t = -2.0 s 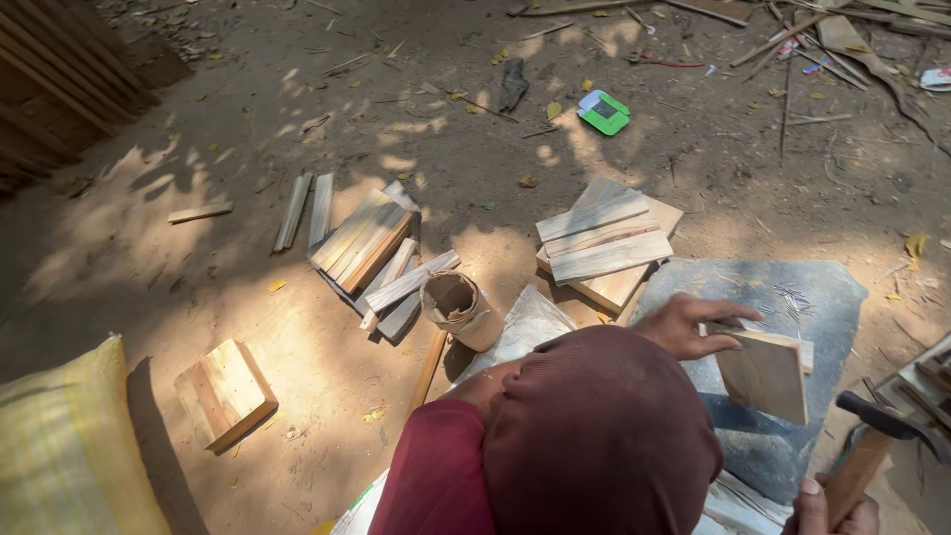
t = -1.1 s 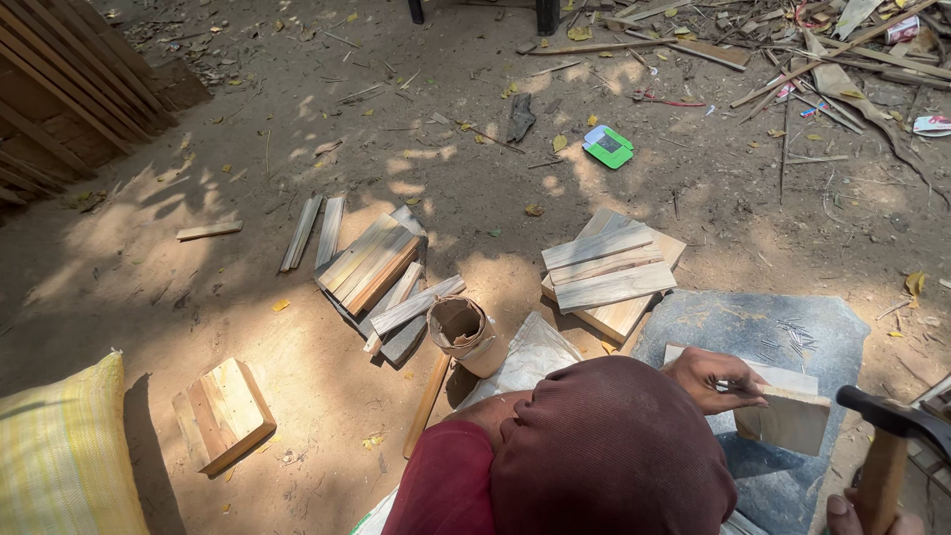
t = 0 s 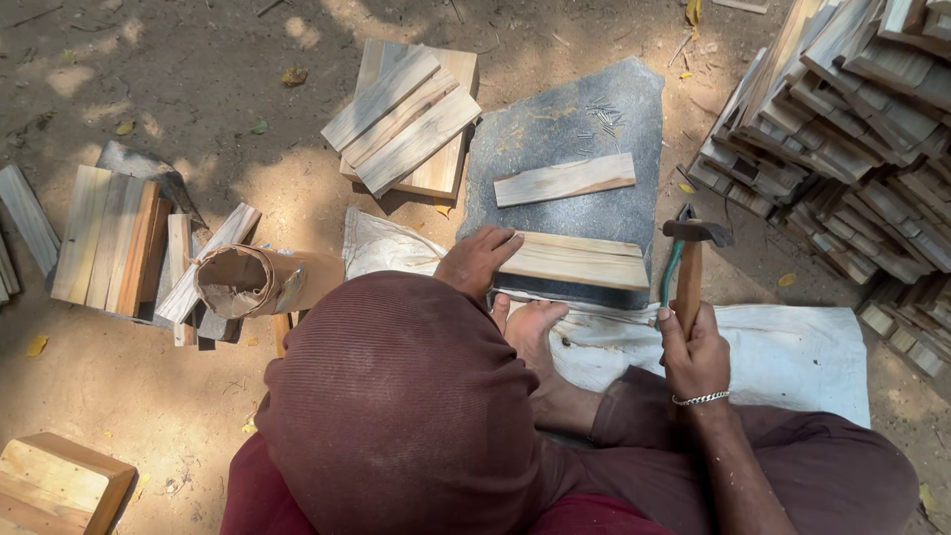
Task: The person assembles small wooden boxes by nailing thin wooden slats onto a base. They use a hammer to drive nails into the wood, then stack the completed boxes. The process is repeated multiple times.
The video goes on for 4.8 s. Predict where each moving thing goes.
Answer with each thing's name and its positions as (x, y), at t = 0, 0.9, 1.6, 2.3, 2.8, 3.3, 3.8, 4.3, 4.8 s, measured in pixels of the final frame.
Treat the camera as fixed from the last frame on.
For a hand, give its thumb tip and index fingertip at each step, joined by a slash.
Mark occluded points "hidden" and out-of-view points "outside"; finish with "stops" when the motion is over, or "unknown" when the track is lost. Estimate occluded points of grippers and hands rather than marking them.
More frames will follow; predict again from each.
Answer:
claw hammer with wooden handle: (688, 290) (638, 298) (636, 308) (637, 298) (639, 302) (656, 306) (631, 296) (681, 295) (665, 306)
panel of joined wooden slats: (572, 262) (577, 245) (568, 254) (579, 246) (584, 246) (590, 246) (578, 246) stops
left hand: (502, 269)/(520, 239) (536, 246)/(545, 234) (581, 146)/(581, 143) (575, 224)/(575, 219) (579, 240)/(577, 239) (581, 243)/(578, 238) (581, 243)/(577, 238) (575, 252)/(577, 228) (568, 252)/(570, 223)
right hand: (663, 312)/(670, 316) (626, 321)/(649, 318) (624, 336)/(645, 324) (624, 318)/(646, 316) (625, 318)/(647, 321) (640, 317)/(652, 320) (627, 325)/(651, 328) (665, 314)/(678, 314) (642, 314)/(658, 307)

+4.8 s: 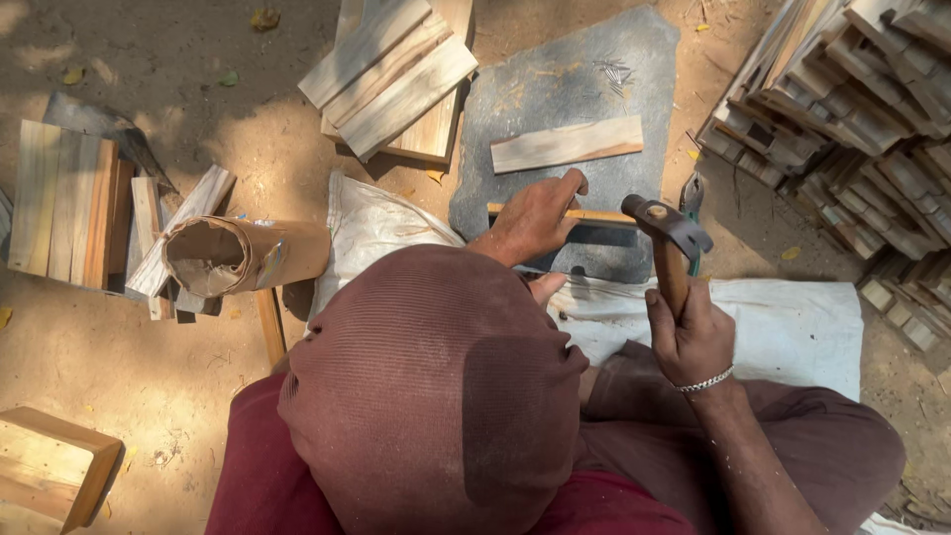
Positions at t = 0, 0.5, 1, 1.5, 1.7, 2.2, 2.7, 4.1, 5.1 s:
claw hammer with wooden handle: (673, 285) (652, 261) (618, 253) (655, 217) (638, 212) (645, 211) (642, 209) (674, 80) (705, 235)
panel of joined wooden slats: (580, 215) (559, 245) (550, 245) (557, 246) (553, 243) (562, 243) (560, 244) (559, 234) (584, 227)
pale slat with reddish edge: (566, 144) (566, 144) (566, 144) (560, 190) (554, 186) (559, 187) (555, 188) (554, 177) (596, 209)
left hand: (571, 226)/(575, 195) (556, 239)/(554, 220) (553, 205)/(547, 184) (501, 216)/(491, 187) (504, 216)/(490, 189) (514, 215)/(492, 197) (509, 216)/(490, 203) (548, 274)/(539, 206) (515, 224)/(517, 202)
right hand: (648, 293)/(665, 286) (635, 280)/(654, 293) (602, 268)/(614, 274) (623, 234)/(641, 226) (609, 234)/(625, 225) (616, 232)/(637, 215) (613, 232)/(633, 210) (658, 102)/(666, 83) (671, 226)/(681, 224)

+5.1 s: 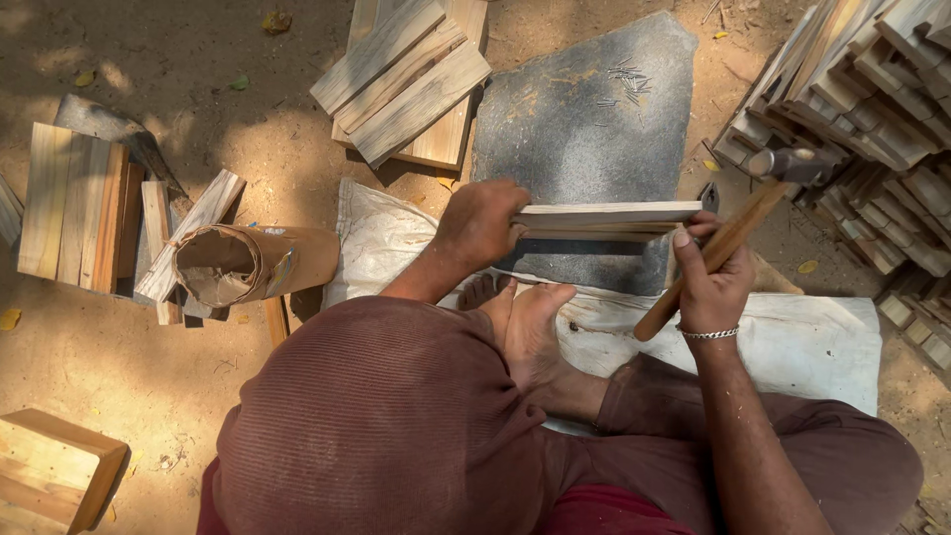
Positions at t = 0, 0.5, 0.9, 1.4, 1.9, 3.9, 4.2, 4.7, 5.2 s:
claw hammer with wooden handle: (721, 245) (930, 322) (732, 292) (725, 328) (756, 286) (641, 365) stops
panel of joined wooden slats: (594, 232) (595, 230) (594, 224) (636, 205) (651, 208) outside outside outside hidden
pale slat with reddish edge: (606, 213) (613, 213) (610, 211) (668, 189) (678, 198) outside outside outside hidden
left hand: (523, 226)/(526, 204) (512, 224)/(534, 202) (518, 224)/(537, 211) (655, 179)/(656, 165) (657, 199)/(654, 183) (519, 214)/(532, 188) (494, 217)/(507, 194) (499, 223)/(507, 203) (405, 157)/(348, 116)
right hand: (684, 233)/(694, 231) (877, 289)/(866, 295) (679, 302)/(703, 299) (702, 337)/(696, 330) (736, 306)/(728, 309) outside outside outside unknown

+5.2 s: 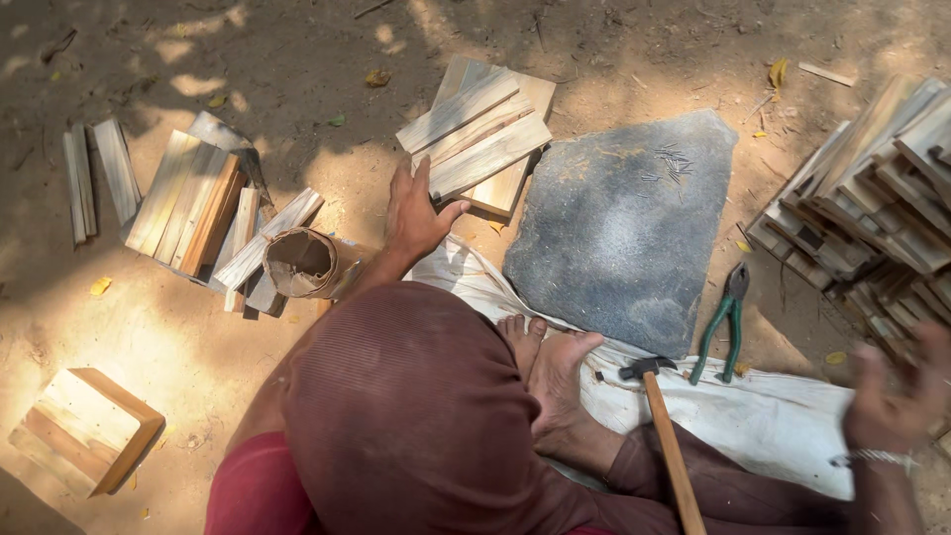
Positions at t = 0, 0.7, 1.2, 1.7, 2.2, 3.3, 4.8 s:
claw hammer with wooden handle: (669, 443) (669, 443) (669, 443) (669, 443) (669, 443) (644, 507) (667, 372)
pale grey-grained wooden slat: (489, 156) (482, 164) (578, 289) (591, 296) (591, 291) (596, 297) (608, 294)
narrow brown-streaked wooden slat: (474, 131) (471, 133) (582, 256) (602, 269) (603, 259) stops
plain pale wooden slat: (459, 110) (465, 102) (586, 225) (609, 241) stops
left hand: (469, 205)/(427, 157) (477, 192)/(416, 133) (544, 301)/(521, 220) (556, 310)/(539, 236) (541, 286)/(537, 271) (639, 178)/(639, 179) (606, 286)/(605, 286)

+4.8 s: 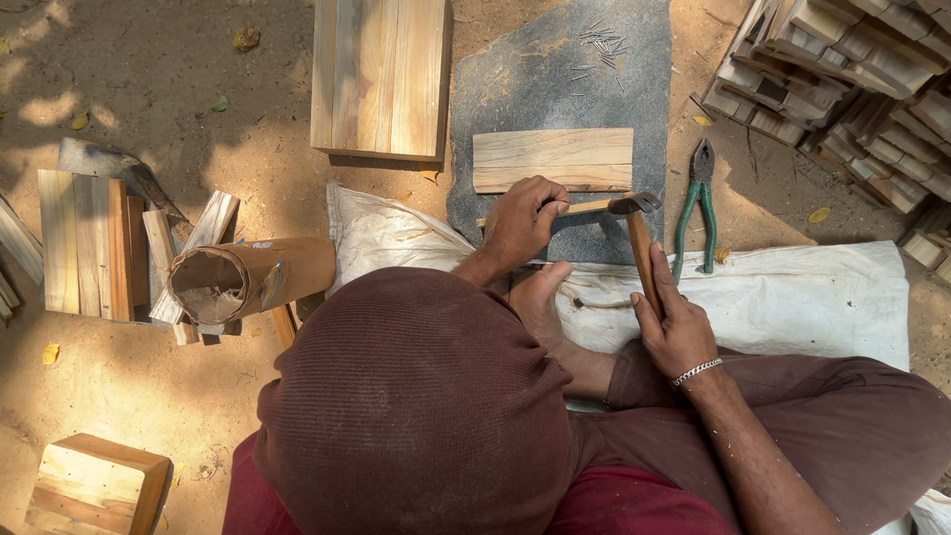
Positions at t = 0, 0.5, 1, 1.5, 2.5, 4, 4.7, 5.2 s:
claw hammer with wooden handle: (646, 267) (643, 268) (610, 264) (641, 273) (620, 259) (611, 249) (639, 205) (646, 208)
pale grey-grained wooden slat: (572, 210) (568, 208) (562, 207) (571, 208) (562, 225) (562, 237) (558, 231) (566, 241)
narrow brown-streaked wooden slat: (553, 177) (553, 177) (553, 177) (553, 177) (553, 177) (553, 177) (555, 191) (562, 196)
left hand: (560, 205)/(560, 205) (561, 203)/(560, 204) (562, 208)/(562, 203) (557, 205)/(559, 205) (551, 228)/(553, 197) (550, 264)/(552, 228) (507, 218)/(489, 183) (516, 215)/(497, 180)
right hand: (634, 299)/(661, 244) (632, 299)/(658, 243) (622, 304)/(633, 247) (624, 294)/(647, 243) (615, 287)/(631, 231) (606, 280)/(622, 225) (616, 227)/(639, 197) (615, 230)/(649, 212)

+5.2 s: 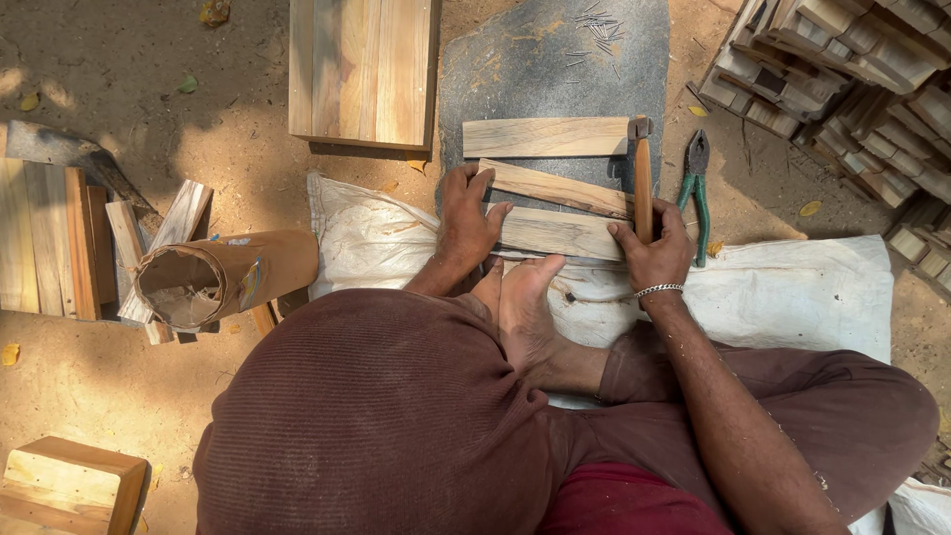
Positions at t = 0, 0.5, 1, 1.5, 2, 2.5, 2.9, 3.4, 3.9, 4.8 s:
claw hammer with wooden handle: (643, 204) (641, 198) (642, 198) (658, 196) (650, 141) (665, 202) (689, 224) (631, 253) (711, 260) (666, 307)
pale grey-grained wooden slat: (559, 233) (556, 231) (559, 234) (557, 232) (555, 232) (564, 240) (566, 216) (568, 207) (567, 212) (556, 187)
narrow brown-streaked wooden slat: (556, 189) (555, 187) (561, 191) (556, 191) (554, 193) (566, 200) (575, 200) (574, 199) (579, 204) (579, 162)
left hand: (508, 208)/(489, 172) (507, 208)/(490, 174) (514, 212)/(500, 179) (541, 258)/(543, 204) (538, 260)/(539, 207) (534, 248)/(518, 193) (500, 217)/(498, 192) (502, 211)/(509, 197) (499, 214)/(507, 200) (514, 209)/(514, 188)
right hand: (610, 225)/(644, 206) (608, 223)/(648, 205) (609, 224)/(647, 207) (633, 211)/(651, 204) (660, 157)/(659, 144) (632, 218)/(644, 209) (650, 225)/(664, 215) (631, 285)/(649, 222) (671, 287)/(709, 236) (646, 323)/(692, 273)

